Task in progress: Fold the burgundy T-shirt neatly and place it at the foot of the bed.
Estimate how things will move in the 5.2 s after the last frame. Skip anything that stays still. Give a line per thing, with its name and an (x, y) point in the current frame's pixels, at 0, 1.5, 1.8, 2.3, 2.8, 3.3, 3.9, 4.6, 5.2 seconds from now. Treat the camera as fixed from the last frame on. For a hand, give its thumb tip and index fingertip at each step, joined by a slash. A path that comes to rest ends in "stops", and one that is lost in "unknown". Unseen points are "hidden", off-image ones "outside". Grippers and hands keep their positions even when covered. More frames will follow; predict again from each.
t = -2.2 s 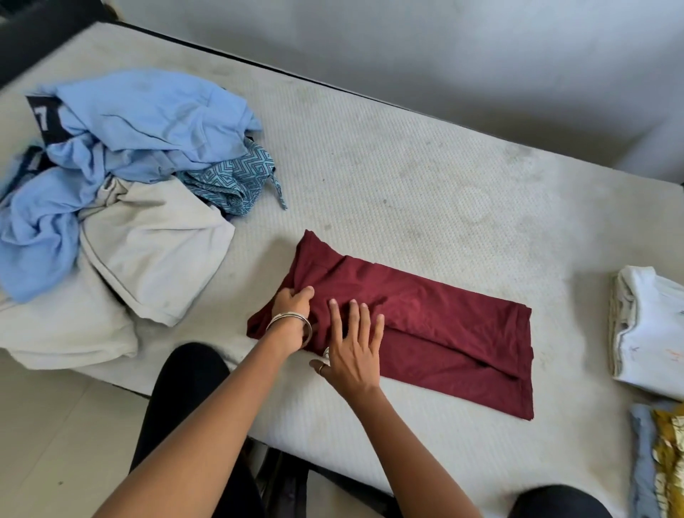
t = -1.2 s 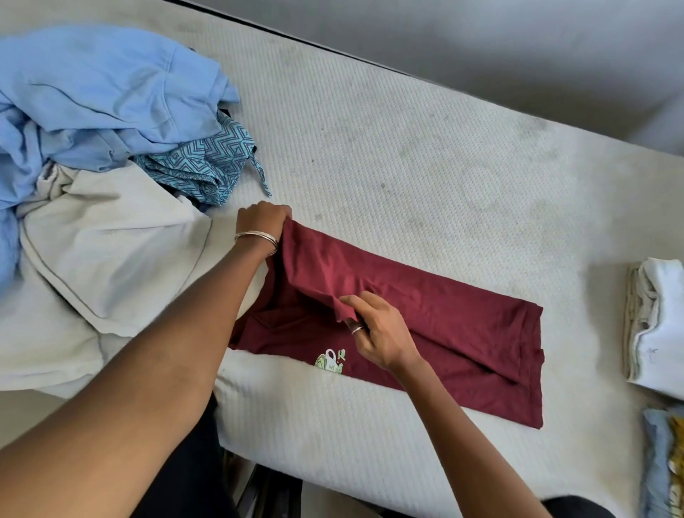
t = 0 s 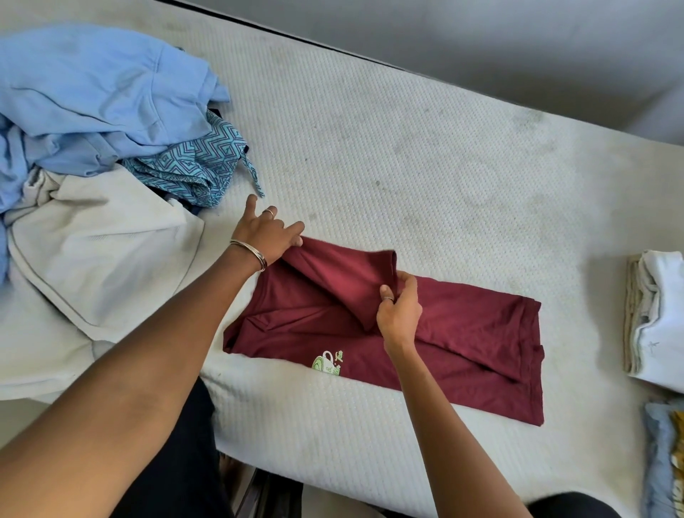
burgundy T-shirt: (390, 324) (386, 325) (390, 328) (385, 326) (385, 328) (331, 307) (325, 309) (389, 285) (415, 339)
left hand: (300, 237)/(291, 231) (400, 341)/(411, 346) (417, 366)/(438, 347) (413, 367)/(459, 353) (508, 323)/(493, 336) (290, 264)/(285, 274) (251, 285)/(239, 281) (331, 210)/(376, 239) (376, 361)/(361, 346)
right hand: (389, 290)/(398, 276) (536, 353)/(549, 352) (546, 365)/(555, 361) (529, 344)/(558, 353) (481, 360)/(478, 351) (427, 329)/(418, 312) (370, 305)/(403, 292) (391, 239)/(398, 209) (412, 427)/(396, 406)

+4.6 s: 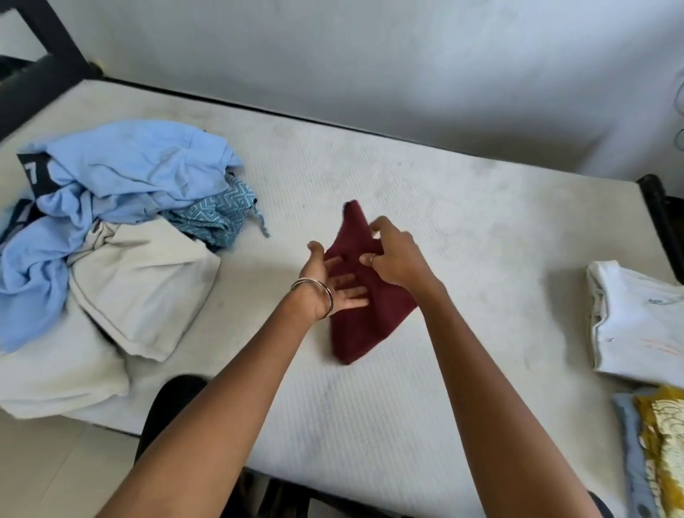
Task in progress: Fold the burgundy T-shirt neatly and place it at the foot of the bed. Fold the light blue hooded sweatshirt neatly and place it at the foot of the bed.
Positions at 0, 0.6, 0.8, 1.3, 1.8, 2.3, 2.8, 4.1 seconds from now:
burgundy T-shirt: (369, 290) (417, 349) (419, 351) (465, 382) outside outside outside hidden
left hand: (321, 236)/(358, 258) (367, 364)/(355, 355) (374, 354)/(349, 348) (383, 355)/(388, 356) (608, 350)/(597, 317) (631, 357)/(617, 328) (623, 364)/(590, 318) (99, 306)/(92, 294)
right hand: (366, 253)/(370, 231) (403, 423)/(387, 404) (429, 364)/(447, 357) (448, 384)/(450, 374) outside outside outside (261, 300)/(236, 285)

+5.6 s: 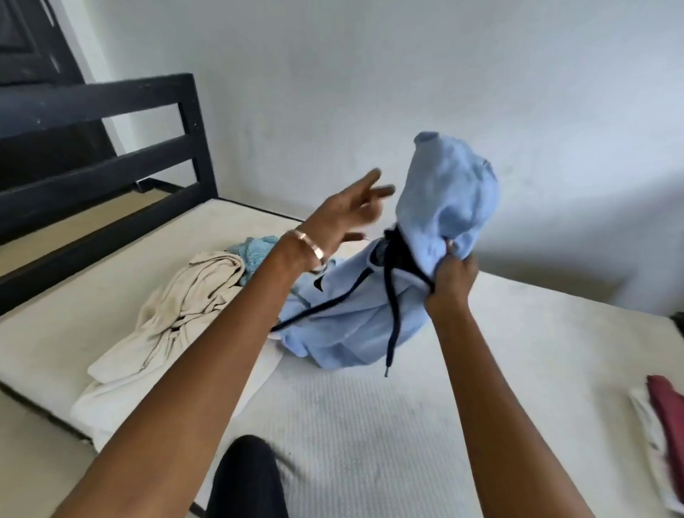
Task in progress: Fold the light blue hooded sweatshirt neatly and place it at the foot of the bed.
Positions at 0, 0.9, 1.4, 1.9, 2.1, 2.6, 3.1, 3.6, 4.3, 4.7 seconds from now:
light blue hooded sweatshirt: (390, 278) (499, 352) (487, 319) (509, 339) (488, 356) (515, 450) (481, 329) (435, 419) (462, 311) (497, 209)
left hand: (393, 227)/(388, 190) (423, 247)/(433, 249) (496, 191)/(514, 201) (458, 170)/(494, 173) (375, 221)/(387, 225) (498, 360)/(487, 332) (455, 214)/(474, 199) (349, 435)/(340, 413) (403, 208)/(406, 216) (390, 186)/(404, 148)
right hand: (452, 240)/(448, 241) (655, 311)/(654, 298) (520, 360)/(509, 348) (517, 311)/(523, 308) (555, 323)/(564, 316) (504, 289)/(509, 264) (635, 283)/(627, 260) (530, 469)/(529, 476) (580, 272)/(567, 268) (621, 267)/(602, 238)

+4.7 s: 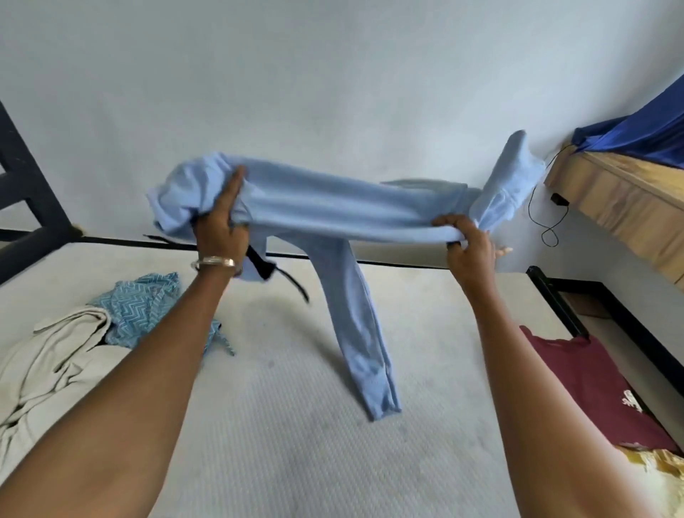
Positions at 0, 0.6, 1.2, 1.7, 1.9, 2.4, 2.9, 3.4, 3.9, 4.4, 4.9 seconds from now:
light blue hooded sweatshirt: (342, 214) (335, 392) (345, 416) (350, 418) (346, 416) (347, 420) (346, 416) (354, 402) (346, 402) stops
left hand: (230, 206)/(234, 165) (260, 472)/(240, 466) (297, 497)/(296, 488) outside/(321, 496) (295, 509)/(311, 494) outside/(287, 508) (252, 509)/(277, 464) (264, 420)/(269, 413) (260, 409)/(235, 425) (229, 436)/(228, 422) (236, 356)/(240, 349)
right hand: (456, 247)/(439, 223) (456, 488)/(440, 469) (456, 479)/(479, 442) outside/(469, 482) outside/(434, 504) outside outside (514, 486)/(516, 484) (370, 481)/(362, 480) (281, 477)/(285, 443) (217, 437)/(230, 406)

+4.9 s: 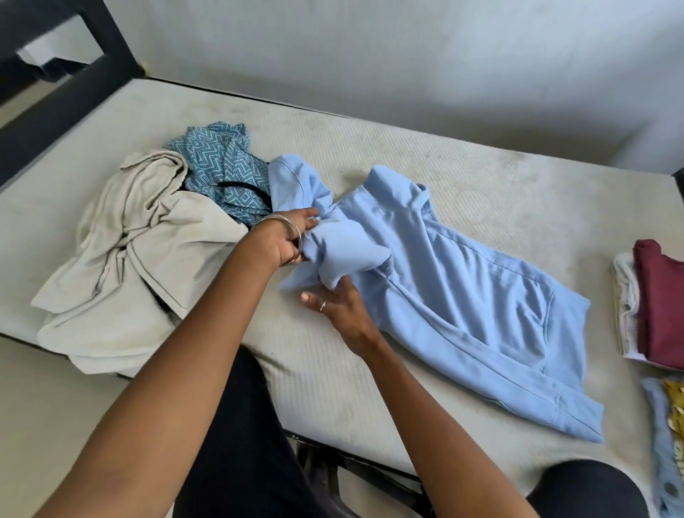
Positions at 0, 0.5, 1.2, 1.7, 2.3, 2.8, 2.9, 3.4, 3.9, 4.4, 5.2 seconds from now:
light blue hooded sweatshirt: (433, 288) (426, 284) (418, 281) (425, 287) (424, 285) (423, 290) (424, 291) (425, 296) (425, 292) (424, 295) (431, 292)
left hand: (319, 221)/(324, 215) (317, 290)/(321, 290) (297, 258)/(302, 250) (372, 294)/(381, 273) (358, 305)/(369, 295) (355, 294)/(375, 287) (357, 297)/(377, 291) (361, 312)/(368, 302) (354, 313)/(363, 307) (354, 319)/(361, 309) (351, 318)/(356, 310)
right hand: (302, 295)/(311, 269) (453, 286)/(447, 300) (498, 306)/(505, 297) (445, 379)/(439, 371) (531, 400)/(530, 398) (545, 408)/(543, 404) (546, 415)/(547, 402) (577, 427)/(580, 410) (571, 404)/(584, 419) (566, 414)/(585, 396) (621, 416)/(626, 407)

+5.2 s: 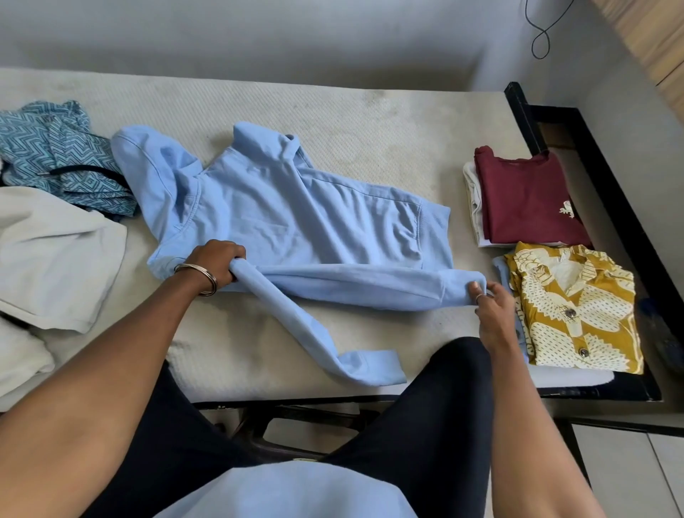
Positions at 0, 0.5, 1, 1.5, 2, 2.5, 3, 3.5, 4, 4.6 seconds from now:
light blue hooded sweatshirt: (302, 230) (299, 245) (301, 243) (303, 227) (302, 234) (293, 228) (292, 228) (295, 224) (303, 226) (301, 228)
left hand: (235, 276)/(239, 266) (226, 311)/(235, 299) (230, 294)/(240, 279) (253, 252)/(248, 245) (202, 271)/(191, 241) (216, 237)/(213, 237) (264, 282)/(273, 248) (266, 285)/(285, 242) (261, 279)/(296, 265) (297, 183)/(298, 170)
right hand: (468, 289)/(473, 281) (429, 350)/(431, 316) (441, 320)/(425, 317) (391, 295)/(394, 299) (303, 321)/(322, 313) (384, 265)/(386, 250) (416, 264)/(413, 264) (426, 292)/(440, 284) (359, 279)/(355, 264) (445, 209)/(449, 219)

